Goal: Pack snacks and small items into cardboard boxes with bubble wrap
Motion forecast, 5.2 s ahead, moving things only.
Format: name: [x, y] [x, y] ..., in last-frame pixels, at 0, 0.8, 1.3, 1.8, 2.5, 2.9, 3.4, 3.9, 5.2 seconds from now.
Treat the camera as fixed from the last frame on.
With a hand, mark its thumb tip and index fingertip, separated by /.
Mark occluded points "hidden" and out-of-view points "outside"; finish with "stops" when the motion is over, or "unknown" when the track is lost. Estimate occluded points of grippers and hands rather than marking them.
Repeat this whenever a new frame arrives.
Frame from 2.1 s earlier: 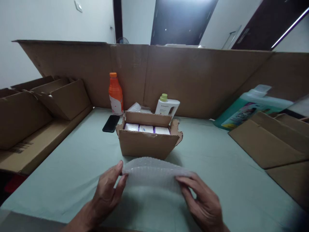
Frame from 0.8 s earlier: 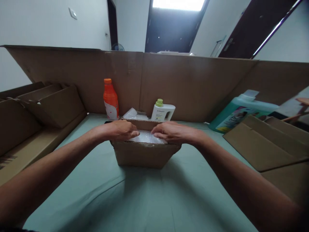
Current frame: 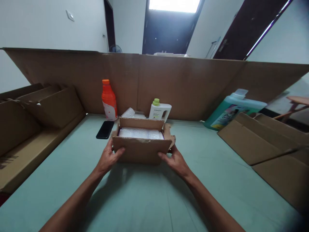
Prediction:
cardboard box of purple-white packs: [141, 144] [190, 158] [213, 159] [247, 145] [247, 144] [248, 145] [249, 143] [255, 142] [212, 128]
left hand: [125, 146]/[119, 132] [164, 151]/[158, 135] [177, 152]/[170, 141] [187, 168]/[187, 154] [185, 168]/[188, 162] [186, 169]/[188, 163] [186, 169]/[188, 164] [187, 169]/[189, 164] [180, 210]/[180, 189]
right hand: [160, 152]/[163, 136] [201, 177]/[213, 161] [213, 190]/[227, 165] [236, 161]/[277, 159] [235, 159]/[269, 161] [234, 160]/[264, 162] [237, 161]/[258, 163] [203, 142]/[211, 131] unknown

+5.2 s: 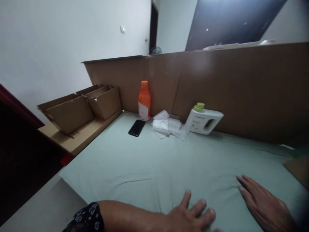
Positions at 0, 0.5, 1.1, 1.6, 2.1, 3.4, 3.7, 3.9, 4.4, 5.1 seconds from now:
cardboard box with white carton: [105, 103] [105, 103] [102, 106] [111, 167] [150, 163] [176, 159] [176, 158] [176, 159] [167, 156] [175, 147]
long bubble wrap strip: [168, 126] [168, 126] [168, 126] [168, 126] [168, 126] [168, 126] [170, 124] [179, 112] [245, 193] [249, 196]
shorter bubble wrap strip: hidden hidden hidden hidden hidden hidden hidden hidden [230, 202] [239, 205]
left hand: outside [105, 113]/[99, 103] [91, 101]/[91, 105] [61, 173]/[53, 153] [128, 173]/[128, 158] [145, 166]/[146, 156] [145, 165]/[146, 155] [145, 166]/[146, 156] [146, 164]/[144, 158] [154, 156]/[149, 148]

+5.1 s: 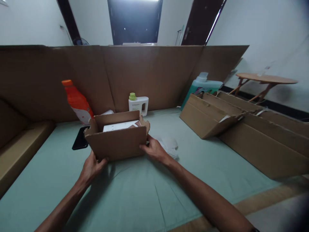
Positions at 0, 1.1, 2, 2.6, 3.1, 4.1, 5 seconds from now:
cardboard box with white carton: [119, 139] [122, 132] [122, 132] [122, 132] [122, 132] [122, 132] [120, 126]
long bubble wrap strip: [168, 144] [158, 134] [150, 208] [149, 230] [132, 191] [134, 189] [135, 191]
left hand: [107, 156]/[102, 150] [125, 197]/[128, 183] [147, 201]/[146, 180] outside/[123, 226] [115, 201]/[118, 208] [124, 203]/[127, 213] [106, 141]/[102, 132]
right hand: [140, 145]/[137, 137] [166, 113]/[163, 114] outside [162, 208]/[154, 211] [125, 154]/[120, 146] [138, 171]/[132, 169] [138, 133]/[136, 126]

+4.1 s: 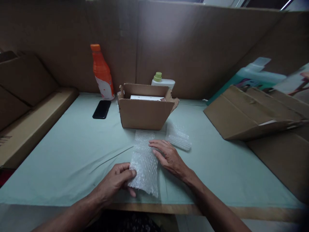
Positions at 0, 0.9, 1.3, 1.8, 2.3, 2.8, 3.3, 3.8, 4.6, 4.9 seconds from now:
long bubble wrap strip: [145, 164] [145, 166] [145, 166] [143, 169] [142, 168] [113, 166] [152, 165] [153, 179] stops
shorter bubble wrap strip: [179, 138] [179, 138] [177, 136] [174, 154] [179, 151] [146, 149] [141, 141] [138, 136] stops
left hand: [140, 171]/[139, 179] [126, 116]/[122, 108] [138, 164]/[142, 154] [138, 161]/[141, 151] [138, 149]/[135, 150] [94, 162]/[94, 152] [137, 148]/[139, 139] [139, 158]/[143, 154] [134, 162]/[137, 154] [130, 191]/[143, 186]
right hand: [154, 150]/[147, 147] [158, 116]/[157, 110] [178, 143]/[177, 133] [174, 170]/[172, 154] [177, 162]/[180, 163] [157, 177]/[153, 152] [162, 172]/[159, 159] [164, 177]/[160, 160] [165, 182]/[161, 169] [174, 183]/[159, 176]

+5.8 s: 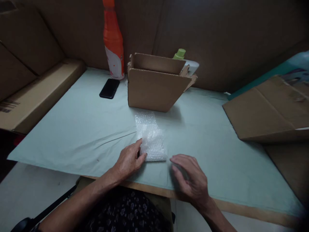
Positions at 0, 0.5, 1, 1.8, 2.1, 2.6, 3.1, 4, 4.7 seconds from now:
cardboard box with white carton: [157, 85] [157, 85] [157, 85] [157, 85] [157, 85] [157, 85] [157, 85] [153, 103] [149, 105]
long bubble wrap strip: [153, 146] [150, 147] [153, 155] [153, 148] [151, 145] [153, 162] [164, 156] [137, 78] [127, 84]
shorter bubble wrap strip: [146, 121] [145, 123] [153, 134] [154, 139] [151, 145] [153, 162] [165, 156] [138, 79] [128, 85]
left hand: [143, 153]/[145, 147] [144, 159]/[147, 144] [144, 155]/[148, 150] [145, 143]/[147, 137] [142, 151]/[131, 135] [152, 169]/[143, 137] [137, 83]/[139, 64] [124, 110]/[120, 89] [127, 113]/[117, 87]
right hand: [174, 164]/[169, 160] [161, 159]/[151, 156] [163, 160]/[160, 154] [156, 161]/[153, 152] [158, 149]/[155, 143] [157, 176]/[148, 147] [167, 149]/[165, 150] [141, 65]/[145, 65] [124, 87]/[128, 86]

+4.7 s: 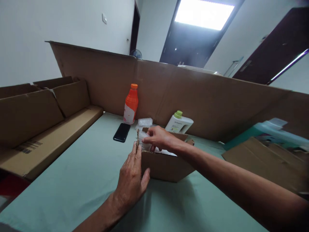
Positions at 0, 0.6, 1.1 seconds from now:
cardboard box with white carton: [165, 161] [165, 160] [155, 158]
long bubble wrap strip: [144, 138] [141, 142] [139, 146]
shorter bubble wrap strip: [144, 138] [141, 142] [139, 146]
left hand: [145, 167]/[142, 145] [147, 170]/[143, 147] [136, 177]/[127, 152]
right hand: [144, 142]/[148, 142] [141, 143]/[145, 143] [204, 188]/[206, 174]

